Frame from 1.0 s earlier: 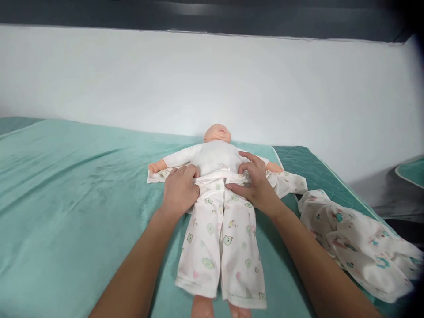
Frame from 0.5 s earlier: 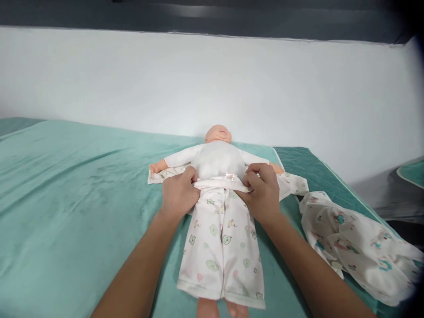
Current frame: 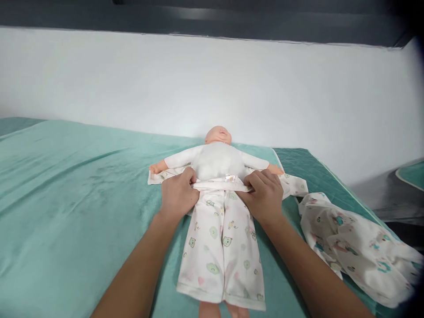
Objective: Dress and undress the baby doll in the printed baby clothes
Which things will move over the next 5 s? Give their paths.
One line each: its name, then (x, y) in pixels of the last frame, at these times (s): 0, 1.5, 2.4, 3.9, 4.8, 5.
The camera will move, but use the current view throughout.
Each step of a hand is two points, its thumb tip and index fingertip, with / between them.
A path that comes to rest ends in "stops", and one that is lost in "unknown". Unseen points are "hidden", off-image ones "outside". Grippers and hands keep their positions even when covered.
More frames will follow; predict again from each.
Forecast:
green-print baby pants: (222, 238) (223, 244) (225, 244) (222, 243) (230, 270) (230, 280)
left hand: (187, 190)/(192, 182) (187, 193)/(189, 188) (185, 213)/(187, 207) (190, 217)/(192, 213) outside/(202, 260) (225, 310)/(205, 248)
right hand: (243, 185)/(251, 192) (249, 205)/(251, 195) (251, 212)/(254, 208) (241, 222)/(244, 211) (246, 274)/(243, 252) outside/(246, 277)

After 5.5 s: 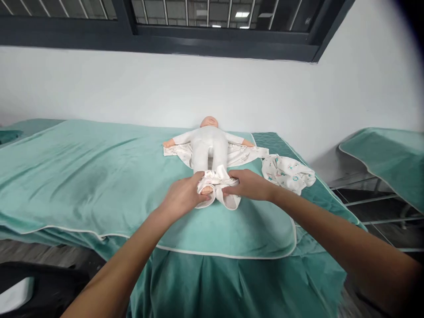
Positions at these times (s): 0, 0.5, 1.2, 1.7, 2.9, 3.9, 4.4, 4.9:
baby doll with white cloth body: (209, 140) (209, 140) (209, 140) (209, 140) (209, 140) (207, 145) (160, 140) (142, 145)
green-print baby pants: (218, 186) (225, 224) (261, 300) (263, 300) (171, 180) stops
left hand: (207, 194)/(205, 180) (199, 223)/(190, 200) unknown
right hand: (224, 191)/(229, 187) (249, 213)/(260, 216) unknown

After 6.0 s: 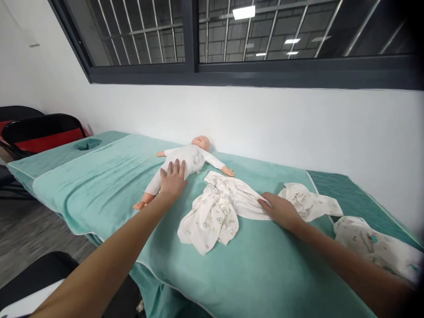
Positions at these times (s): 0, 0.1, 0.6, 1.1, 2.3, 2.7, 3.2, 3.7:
green-print baby pants: (209, 222) (209, 222) (209, 222) (209, 222) (209, 222) (209, 222) (209, 222) (240, 227)
green-print baby shirt: (252, 200) (252, 200) (252, 200) (252, 200) (252, 200) (252, 200) (258, 201) (268, 198)
left hand: (186, 179)/(185, 161) (190, 178)/(191, 162) (202, 169)/(203, 170) (203, 172)/(205, 174) (203, 166)/(204, 164) (203, 165)/(204, 163) (211, 176)/(212, 174) (232, 213)/(245, 200)
right hand: (260, 199)/(262, 203) (261, 199)/(262, 203) (263, 197)/(263, 202) (264, 196)/(264, 201) (266, 195)/(265, 201) (266, 195)/(265, 200) (266, 195)/(265, 200) (266, 194)/(259, 193)

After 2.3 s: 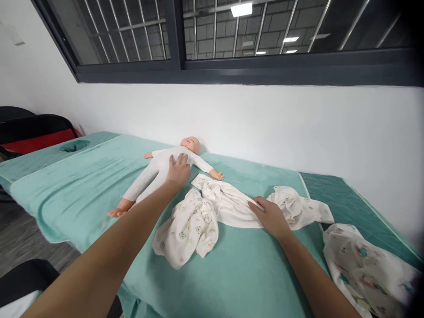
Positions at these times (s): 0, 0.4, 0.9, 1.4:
green-print baby pants: (187, 229) (187, 229) (187, 229) (215, 241)
left hand: (189, 170)/(190, 167) (188, 169)/(191, 167) (192, 182)/(194, 179) (210, 224)/(224, 210)
right hand: (251, 202)/(251, 207) (251, 202)/(251, 207) (251, 202)/(251, 207) (248, 203)/(242, 201)

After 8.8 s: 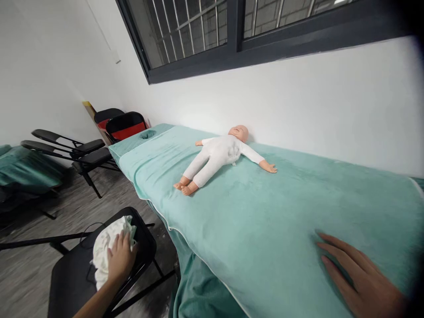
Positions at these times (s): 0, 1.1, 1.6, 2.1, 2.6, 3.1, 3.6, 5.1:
teal-print baby shirt: hidden outside (404, 244) (367, 223) (365, 232) (388, 281) (392, 287) outside
left hand: (136, 242)/(131, 232) (414, 277)/(417, 261) (343, 218)/(346, 212) (319, 205)/(324, 204) (305, 199)/(314, 200) (306, 200)/(303, 194) (312, 203)/(306, 197) (367, 244)/(367, 214)

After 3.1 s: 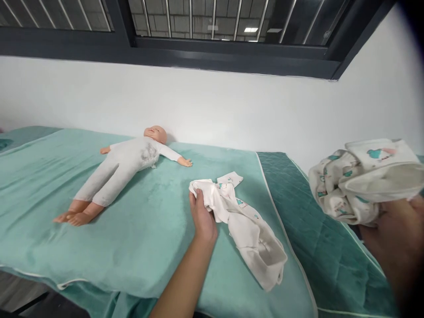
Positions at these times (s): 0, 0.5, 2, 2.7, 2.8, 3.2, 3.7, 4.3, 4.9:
teal-print baby shirt: (242, 223) (244, 226) (250, 223) (251, 224) (257, 219) (242, 202) (234, 209) (216, 215) (218, 212)
teal-print baby pants: hidden (296, 203) (347, 252) stops
left hand: (201, 189)/(202, 185) (205, 190)/(204, 186) (230, 206)/(225, 187) (216, 194)/(224, 188) (219, 183)/(219, 182) (205, 176)/(203, 175) (180, 178)/(173, 183) (203, 194)/(206, 189) (208, 182)/(202, 170)

